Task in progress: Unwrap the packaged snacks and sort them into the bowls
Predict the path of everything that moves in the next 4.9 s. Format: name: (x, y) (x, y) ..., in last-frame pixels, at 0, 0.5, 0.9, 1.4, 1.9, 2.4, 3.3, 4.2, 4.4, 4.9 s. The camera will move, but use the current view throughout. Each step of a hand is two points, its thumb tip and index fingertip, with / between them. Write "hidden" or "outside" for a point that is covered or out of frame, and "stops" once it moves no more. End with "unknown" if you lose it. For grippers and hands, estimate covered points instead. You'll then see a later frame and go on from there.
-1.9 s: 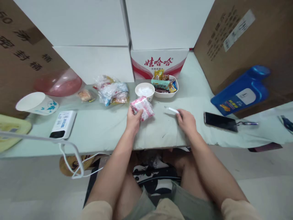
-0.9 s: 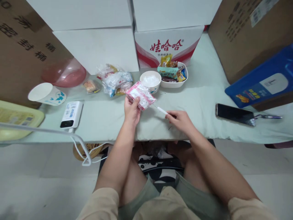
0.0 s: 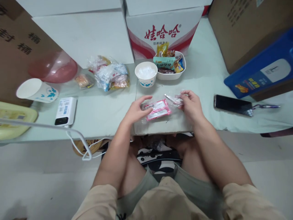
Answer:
pink snack packet: (157, 110) (155, 110) (156, 110) (153, 110) (154, 113) (159, 111) (179, 47) (178, 58) stops
clear plastic wrap: (160, 109) (152, 109) (151, 110) (148, 112) (145, 113) (148, 114) (158, 109) (155, 115) (148, 116) (149, 113)
left hand: (150, 108)/(151, 98) (137, 96)/(133, 92) (137, 92)/(132, 89) (136, 89)/(132, 87) (132, 89)/(128, 88) (129, 94)/(126, 92) (141, 92)/(142, 87) (150, 87)/(147, 88) (147, 88)/(140, 99) (139, 86)/(128, 96)
right hand: (180, 95)/(179, 93) (162, 113)/(155, 107) (166, 108)/(161, 101) (164, 107)/(160, 105) (154, 114)/(153, 104) (159, 111)/(161, 104) (176, 43)/(180, 42) (176, 50)/(157, 47) (154, 58)/(141, 52) (163, 95)/(164, 87)

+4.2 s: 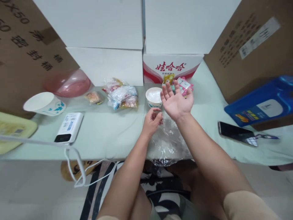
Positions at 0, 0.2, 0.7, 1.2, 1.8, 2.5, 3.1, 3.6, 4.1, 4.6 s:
clear plastic wrap: (167, 139) (160, 140) (160, 136) (156, 137) (163, 137) (159, 134) (161, 142) (158, 132) (167, 141) (153, 140)
left hand: (164, 112)/(159, 111) (162, 112)/(151, 121) (153, 109)/(140, 116) (142, 123)/(144, 118) (151, 140)/(154, 130) (145, 132)/(145, 124) (140, 131)/(139, 124) (139, 127)/(139, 117) (168, 145)/(174, 125) (145, 132)/(137, 113)
right hand: (189, 84)/(172, 79) (173, 90)/(159, 83) (174, 118)/(175, 111) (166, 132)/(161, 122) (177, 131)/(170, 123) (172, 134)/(171, 133) (184, 133)/(183, 126) (197, 112)/(190, 112) (182, 112)/(174, 112) (165, 133)/(168, 134)

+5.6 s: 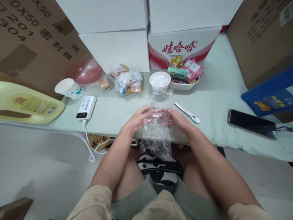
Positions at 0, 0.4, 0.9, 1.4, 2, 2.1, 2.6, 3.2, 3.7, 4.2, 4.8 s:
clear plastic wrap: (156, 127) (157, 119) (151, 116) (157, 119) (160, 116) (160, 121) (158, 119) (159, 112) (159, 114) (159, 112) (157, 113)
left hand: (154, 113)/(156, 109) (153, 107)/(154, 106) (150, 105)/(148, 102) (152, 112)/(152, 103) (152, 110)/(151, 106) (152, 111)/(151, 109) (152, 113)/(149, 105) (155, 115)/(155, 109) (152, 109)/(152, 107) (152, 114)/(151, 102) (157, 111)/(158, 109)
right hand: (164, 109)/(161, 112) (167, 112)/(166, 110) (158, 139)/(150, 124) (160, 119)/(159, 113) (167, 111)/(166, 111) (169, 112)/(167, 109) (166, 118)/(164, 113) (165, 110)/(166, 106) (168, 112)/(164, 107) (167, 114)/(174, 102) (158, 114)/(163, 111)

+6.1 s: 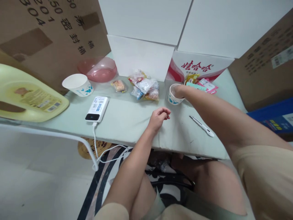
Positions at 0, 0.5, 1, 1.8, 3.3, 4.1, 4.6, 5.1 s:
white utility knife: (202, 126) (202, 126) (202, 126) hidden (189, 127) (194, 119) stops
clear plastic wrap: hidden hidden (182, 94) (182, 94) (182, 94) (192, 87) (235, 75) (264, 69)
white paper cup with teal print: (176, 95) (176, 95) (176, 95) (176, 95) (176, 95) (190, 91) (232, 80) (260, 73)
white bowl of snacks: (199, 89) (199, 89) (199, 89) (199, 89) (199, 89) (215, 105) (232, 111) (229, 107)
small white and purple snack packet: hidden hidden hidden (176, 90) (168, 107) (157, 106) stops
clear plastic wrap: hidden hidden hidden (175, 89) (168, 108) (157, 106) stops
left hand: (167, 115)/(169, 114) (167, 115)/(170, 114) (165, 113)/(167, 112) (162, 109)/(160, 107) (172, 110)/(164, 101) (189, 96)/(187, 96) (228, 86)/(229, 84) (236, 86)/(235, 85)

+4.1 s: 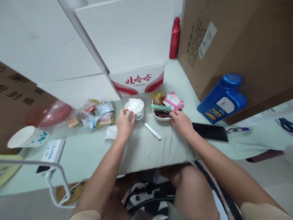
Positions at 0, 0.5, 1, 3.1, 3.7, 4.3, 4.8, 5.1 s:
clear plastic wrap: (135, 105) (177, 76) (177, 75) hidden hidden hidden hidden hidden
white paper cup with teal print: (135, 109) (176, 81) (176, 79) hidden hidden hidden hidden hidden
white bowl of snacks: (165, 112) (178, 114) (178, 109) hidden hidden hidden hidden (168, 75)
white paper cup with teal print: (28, 137) hidden hidden (43, 139) (89, 117) (125, 108) (126, 111) (126, 111)
translucent pink bowl: (49, 114) (49, 114) (49, 114) (46, 117) (95, 95) (152, 102) stops
small white and purple snack packet: (111, 132) (111, 132) (111, 132) (111, 132) (111, 132) (111, 132) (117, 133) (117, 133)
clear plastic wrap: (111, 132) (111, 132) (111, 132) (111, 132) (111, 132) (111, 132) (117, 133) (118, 134)
left hand: (135, 115)/(135, 114) (176, 87)/(177, 85) (162, 97)/(164, 94) unknown
right hand: (171, 119)/(169, 117) (184, 128)/(180, 128) (172, 126)/(173, 118) (45, 131)/(44, 132) (102, 115)/(98, 115) (133, 108)/(130, 101) (153, 137)/(155, 132) (148, 136)/(149, 137)

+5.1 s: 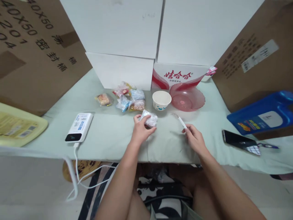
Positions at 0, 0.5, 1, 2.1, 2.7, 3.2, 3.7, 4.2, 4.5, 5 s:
white utility knife: (183, 123) (168, 122) (181, 122) (184, 124) stops
small white and purple snack packet: (149, 119) (158, 118) (164, 124) (167, 124) (167, 124) (163, 124) (171, 126) (164, 139) (156, 155) (176, 144)
clear plastic wrap: (150, 120) (158, 119) (165, 125) (160, 119) (164, 123) (161, 134) (153, 130) (146, 127) (142, 128) (140, 122)
left hand: (153, 126)/(150, 117) (157, 122)/(153, 110) (161, 123)/(158, 118) (140, 115)/(137, 114) (165, 126)/(161, 127) (161, 124)/(158, 127) (136, 111)/(144, 117) (131, 109)/(138, 116) (126, 110)/(133, 116) (117, 109)/(124, 115)
right hand: (184, 128)/(181, 130) (174, 128)/(168, 129) (185, 126)/(182, 122) (180, 146)/(173, 140) (164, 139)/(161, 140) (165, 131)/(166, 119) (175, 127)/(170, 120) (176, 127)/(173, 122) (152, 158)/(149, 141) (176, 139)/(177, 129)

